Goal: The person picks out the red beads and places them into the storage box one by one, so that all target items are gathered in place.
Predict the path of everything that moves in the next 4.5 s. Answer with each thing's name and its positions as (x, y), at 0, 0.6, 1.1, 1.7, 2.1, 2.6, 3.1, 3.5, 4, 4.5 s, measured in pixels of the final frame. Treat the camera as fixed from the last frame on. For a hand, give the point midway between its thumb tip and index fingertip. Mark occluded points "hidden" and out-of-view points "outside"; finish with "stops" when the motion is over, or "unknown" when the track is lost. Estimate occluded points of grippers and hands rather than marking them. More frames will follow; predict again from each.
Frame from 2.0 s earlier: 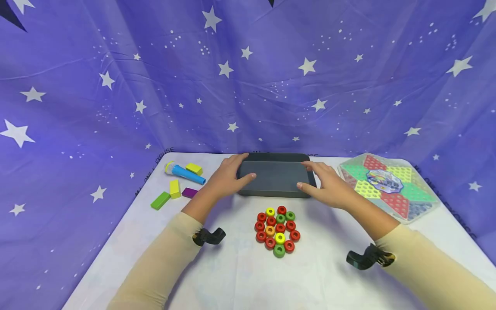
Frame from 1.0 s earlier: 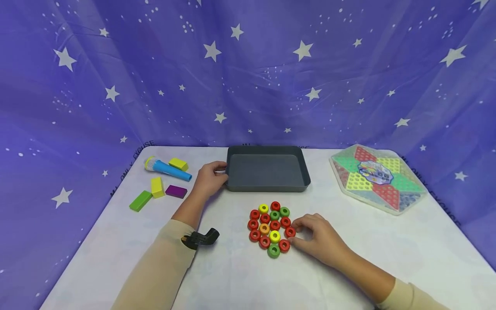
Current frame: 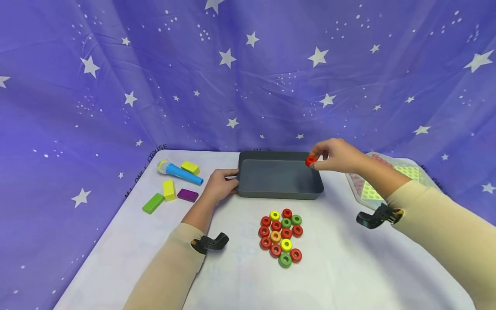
red bead: (310, 161) (297, 160) stops
red bead: (298, 231) (298, 231) (298, 231) (298, 231) (298, 231) (298, 232) (307, 203) (296, 175) (285, 158) (284, 164)
right hand: (316, 165) (303, 163) (302, 165) (310, 190) (305, 233) (299, 239) (310, 208) (299, 180) (289, 161) (287, 166)

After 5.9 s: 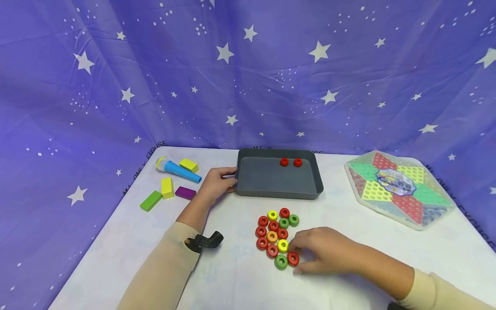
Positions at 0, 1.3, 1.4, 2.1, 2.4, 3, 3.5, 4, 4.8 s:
red bead: (293, 258) (281, 162) (279, 159) (270, 163) stops
red bead: (284, 213) (284, 213) (284, 213) (284, 213) (284, 213) (284, 213) (284, 213) (284, 212) (282, 166)
right hand: (295, 268) (282, 165) (282, 162) (273, 165) (273, 160) (287, 183) (288, 216) (287, 218) (284, 170)

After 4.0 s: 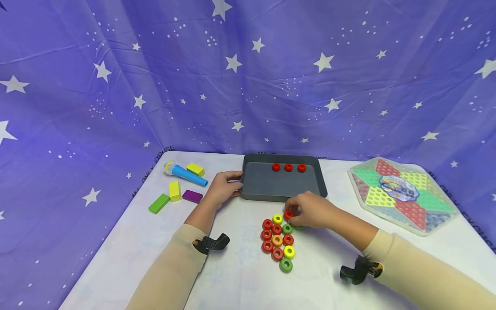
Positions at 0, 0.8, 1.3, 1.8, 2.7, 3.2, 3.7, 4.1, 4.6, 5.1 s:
red bead: (288, 215) (287, 170) (277, 155) (267, 156) (264, 164) stops
red bead: (288, 240) (288, 240) (288, 240) (288, 240) (288, 240) (288, 240) (288, 240) (288, 239) (294, 215) (277, 166)
right hand: (292, 221) (289, 174) (281, 159) (269, 157) (266, 158) (280, 182) (294, 238) (291, 244) (296, 221) (280, 170)

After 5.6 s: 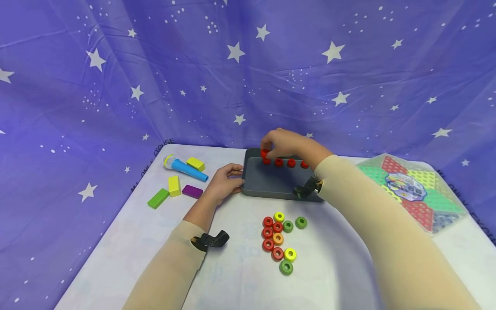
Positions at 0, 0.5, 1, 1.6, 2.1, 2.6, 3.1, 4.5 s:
red bead: (264, 153) (254, 157) stops
red bead: (277, 227) (277, 227) (277, 227) (277, 227) (277, 227) (277, 231) (284, 205) (255, 164)
right hand: (267, 155) (255, 158) (255, 161) (271, 183) (282, 233) (279, 236) (287, 210) (258, 165)

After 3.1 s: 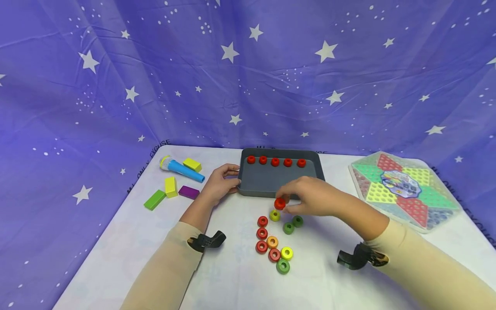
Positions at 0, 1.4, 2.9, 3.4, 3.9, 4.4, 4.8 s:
red bead: (280, 204) (252, 163) (251, 169) stops
red bead: (262, 221) (262, 221) (262, 221) (262, 224) (267, 219) (274, 193) (271, 176)
right hand: (282, 209) (254, 165) (263, 213) (264, 230) (268, 224) (276, 197) (273, 179)

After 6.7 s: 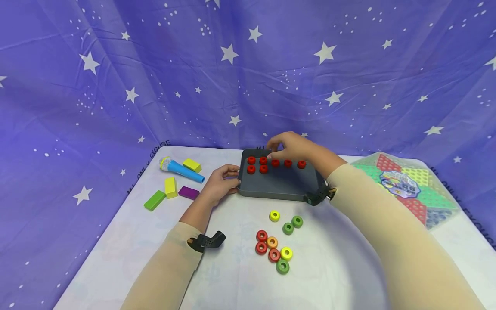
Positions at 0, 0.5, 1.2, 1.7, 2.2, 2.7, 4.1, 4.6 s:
red bead: (274, 255) (274, 255) (273, 256) (271, 259) (284, 221) (290, 179) (275, 170) hidden
right hand: (269, 156) (279, 211) (275, 267) (274, 268) (284, 227) (291, 183) (276, 172) (272, 170)

